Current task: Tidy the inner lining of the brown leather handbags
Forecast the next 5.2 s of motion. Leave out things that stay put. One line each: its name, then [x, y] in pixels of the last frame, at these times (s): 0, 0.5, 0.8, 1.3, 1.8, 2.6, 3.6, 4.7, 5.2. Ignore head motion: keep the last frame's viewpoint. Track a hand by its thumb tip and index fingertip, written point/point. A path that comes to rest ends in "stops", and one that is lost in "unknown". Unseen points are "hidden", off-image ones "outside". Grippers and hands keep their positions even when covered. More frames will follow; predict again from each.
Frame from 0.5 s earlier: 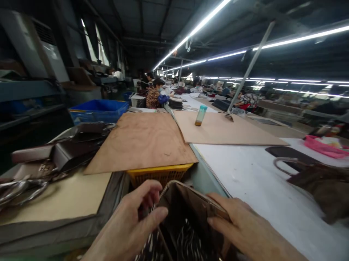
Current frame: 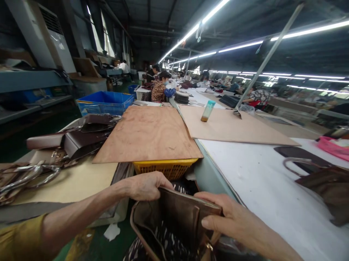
brown leather handbag: [174, 226] [165, 232] [166, 231] [166, 232] [164, 234] [164, 240] stops
left hand: [156, 199]/[176, 206] [155, 214]/[170, 215] [159, 213]/[173, 215] [161, 215]/[174, 219] [159, 219]/[173, 220] [172, 223]/[173, 225] [172, 208]/[164, 219] [153, 211]/[156, 218] [159, 211]/[155, 222]
right hand: [206, 226]/[191, 211] [200, 218]/[191, 205] [196, 211]/[193, 210] [196, 209]/[195, 212] [195, 211]/[195, 213] [195, 214]/[196, 220] [189, 206]/[192, 215] [175, 218]/[175, 218] [167, 208]/[171, 220]

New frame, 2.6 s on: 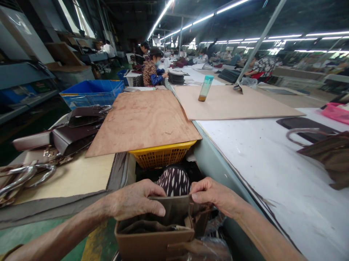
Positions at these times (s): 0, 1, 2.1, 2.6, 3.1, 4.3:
brown leather handbag: [158, 230] [159, 230] [157, 231] [155, 231] [159, 234] [180, 206]
left hand: [165, 214]/[169, 213] [166, 197]/[158, 208] [143, 204]/[147, 210] [151, 202]/[146, 214] [151, 200]/[146, 211] [139, 174]/[144, 175]
right hand: [192, 200]/[194, 205] [186, 191]/[189, 200] [172, 205]/[172, 204] [162, 197]/[166, 207] [161, 199]/[159, 198] [181, 171]/[179, 179]

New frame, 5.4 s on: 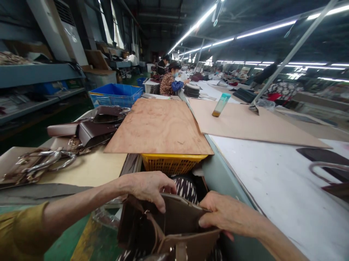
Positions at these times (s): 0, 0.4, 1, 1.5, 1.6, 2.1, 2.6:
brown leather handbag: [170, 227] [168, 233] [168, 235] [165, 234] [164, 236] [169, 225] [168, 226]
left hand: [163, 216]/[177, 204] [177, 215]/[183, 215] [180, 211]/[178, 218] [179, 209]/[173, 213] [178, 207]/[174, 213] [151, 208]/[160, 204] [160, 198]/[156, 207]
right hand: [207, 227]/[214, 232] [205, 227]/[214, 230] [194, 220]/[198, 220] [185, 212]/[186, 215] [184, 213]/[184, 214] [183, 205]/[192, 214] [183, 206]/[194, 214]

